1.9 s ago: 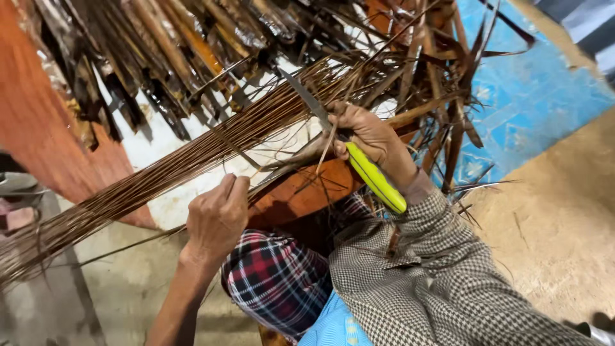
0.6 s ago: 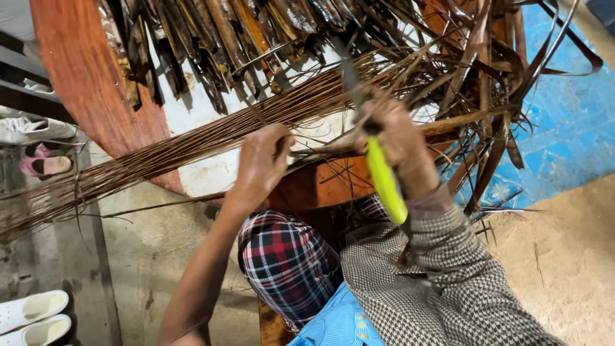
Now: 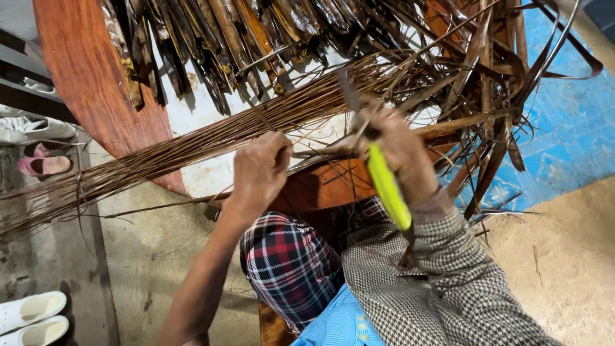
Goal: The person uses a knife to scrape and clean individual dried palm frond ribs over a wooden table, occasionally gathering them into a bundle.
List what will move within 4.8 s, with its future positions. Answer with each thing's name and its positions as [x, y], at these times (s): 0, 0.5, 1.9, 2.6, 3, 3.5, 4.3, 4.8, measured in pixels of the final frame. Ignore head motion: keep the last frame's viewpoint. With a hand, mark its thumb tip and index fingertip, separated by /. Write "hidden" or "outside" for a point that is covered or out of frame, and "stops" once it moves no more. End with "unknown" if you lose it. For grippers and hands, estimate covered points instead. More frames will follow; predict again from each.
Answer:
knife with lime-green handle: [372, 146] [372, 151] [352, 165] [349, 161] [383, 128] [356, 141] [404, 111] [344, 161]
single thin palm rib: [375, 106] [366, 111] [354, 107] [348, 103] [368, 102] [353, 99] [343, 111] [343, 107]
left hand: [288, 154]/[289, 152] [289, 158]/[292, 162] [306, 133]/[309, 135] [293, 146]/[294, 148] [286, 157]/[287, 161] [288, 137]/[290, 137] [264, 165]/[267, 167] [298, 136]/[297, 140]
right hand: [354, 118]/[347, 107] [358, 121]/[354, 113] [339, 137]/[334, 114] [332, 128]/[330, 113] [370, 98]/[369, 91] [347, 110]/[346, 97] [392, 80]/[390, 75] [329, 135]/[326, 118]

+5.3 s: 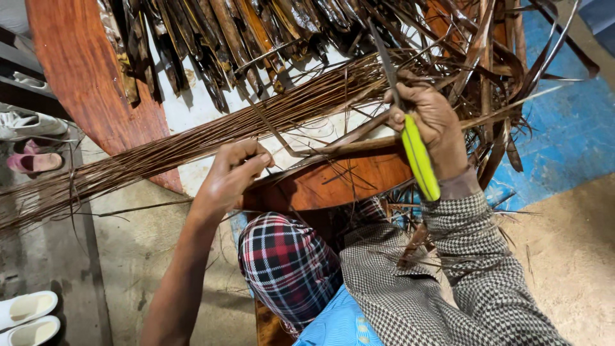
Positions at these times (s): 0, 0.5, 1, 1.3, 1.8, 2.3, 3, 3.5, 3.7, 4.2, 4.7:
knife with lime-green handle: [406, 115] [355, 157] [363, 135] [341, 158] [363, 142] [349, 160] [377, 153] [394, 128] [404, 123] [376, 150] [355, 170]
single thin palm rib: [332, 115] [337, 127] [337, 119] [322, 125] [330, 127] [325, 130] [342, 139] [329, 149] [321, 149] [331, 144] [327, 145]
left hand: [270, 156]/[271, 164] [312, 133]/[311, 139] [291, 138]/[293, 142] [300, 122]/[303, 128] [307, 121]/[311, 129] [310, 131]/[311, 129] [331, 158]/[313, 142] [290, 162]/[287, 162] [274, 170]/[277, 161] [297, 147]/[300, 149] [298, 141]/[303, 149]
right hand: [399, 87]/[396, 83] [342, 129]/[338, 114] [353, 104]/[350, 90] [330, 130]/[321, 110] [348, 115]/[335, 98] [335, 132]/[330, 111] [360, 128]/[351, 114] [383, 103]/[373, 89] [396, 95]/[395, 84] [359, 122]/[350, 108] [343, 139]/[341, 120]

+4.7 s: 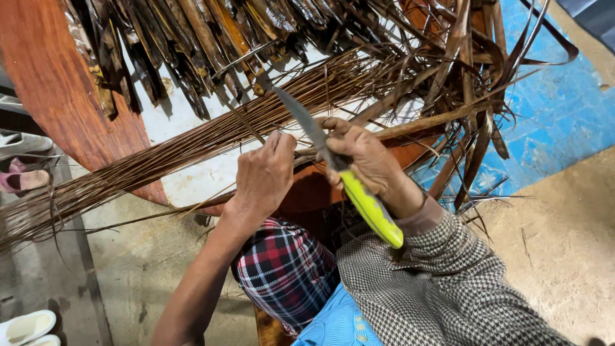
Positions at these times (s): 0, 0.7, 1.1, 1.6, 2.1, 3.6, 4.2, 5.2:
knife with lime-green handle: [342, 171] [356, 158] [385, 127] [362, 138] [421, 97] [359, 142] [362, 155] [424, 93]
single thin palm rib: [312, 147] [310, 148] [298, 158] [318, 126] [299, 140] [322, 130] [324, 138] [278, 151]
left hand: [282, 145]/[288, 153] [284, 163]/[287, 166] [251, 191]/[252, 193] [298, 144]/[298, 143] [257, 171]/[261, 169] [300, 132]/[303, 133] [298, 135]/[301, 145] [203, 203]/[210, 207]
right hand: [328, 140]/[324, 121] [339, 133]/[332, 121] [372, 101]/[371, 95] [354, 109]/[353, 98] [419, 69]/[414, 62] [346, 117]/[337, 99] [348, 125]/[339, 106] [417, 66]/[416, 66]

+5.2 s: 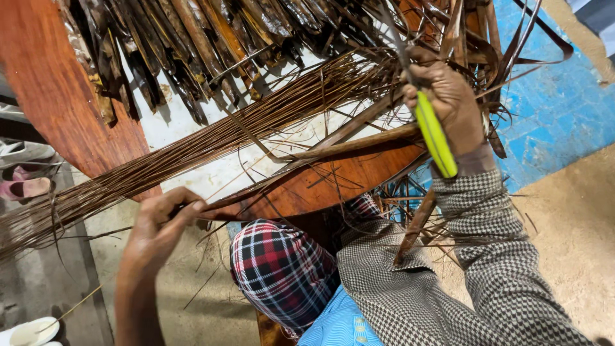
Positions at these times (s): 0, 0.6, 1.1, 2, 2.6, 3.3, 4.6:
knife with lime-green handle: [418, 93] [372, 141] [327, 171] [354, 167] [355, 167] [363, 150] [388, 155]
single thin palm rib: [274, 154] [171, 156] [99, 143] [164, 136] [177, 127] [212, 113] hidden
left hand: [201, 206]/[207, 210] outside outside [97, 147]/[94, 150] [115, 137]/[109, 139] [239, 106]/[232, 119] [255, 116]/[268, 115]
right hand: [411, 67]/[409, 66] [359, 109]/[340, 100] [313, 148]/[306, 159] [343, 143]/[341, 138] [342, 144]/[346, 140] [355, 124]/[350, 123] [376, 130]/[365, 114]

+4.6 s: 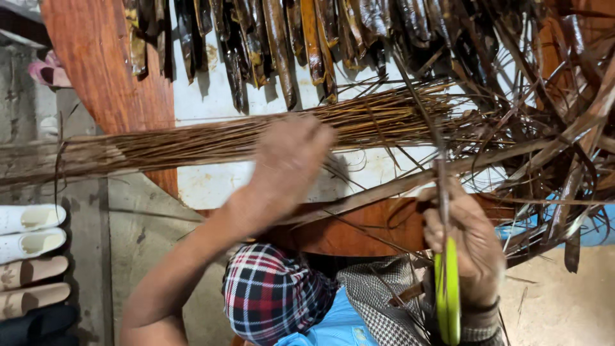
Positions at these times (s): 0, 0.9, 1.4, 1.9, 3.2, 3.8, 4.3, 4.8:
knife with lime-green handle: [446, 236] [473, 233] [468, 234] [457, 234] [441, 218] [440, 222] stops
bundle of thin brown palm ribs: [226, 142] [235, 147] [226, 148] [225, 149] [229, 137] [232, 137] [229, 148] [236, 134]
left hand: [306, 138]/[323, 142] [304, 157]/[320, 143] [300, 157]/[304, 149] [275, 128]/[276, 126] [296, 106]/[281, 122] [287, 138]/[295, 117] [286, 152]/[288, 153] [259, 88]/[265, 90]
right hand: [444, 202]/[438, 173] [478, 204]/[474, 167] [474, 207]/[470, 169] [468, 207]/[468, 177] [448, 194]/[454, 162] stops

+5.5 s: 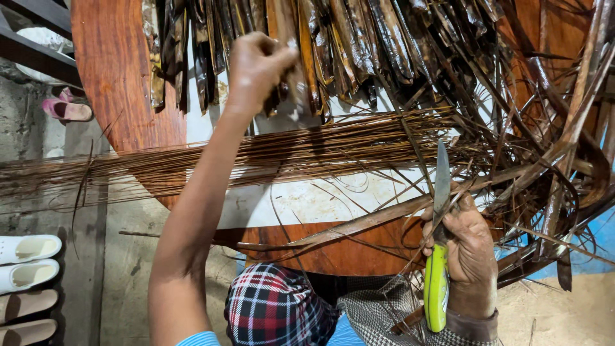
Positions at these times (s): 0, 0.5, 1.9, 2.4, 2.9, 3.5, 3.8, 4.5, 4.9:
long brown palm leaflet: [289, 48] [372, 77] [474, 115] stops
brown palm leaflet: hidden [291, 27] [291, 27] [291, 27] [291, 27] [291, 27] [291, 27] outside outside
left hand: [294, 59]/[286, 54] [356, 121]/[358, 110] [284, 78]/[286, 61] [338, 24]/outside [288, 10]/outside [276, 43]/outside [296, 5]/[292, 14] outside outside
right hand: [444, 216]/[446, 190] [443, 218]/[447, 194] [445, 216]/[449, 199] [447, 218]/[453, 199] [445, 218]/[453, 199] [445, 218]/[445, 198] [445, 218]/[448, 201] stops

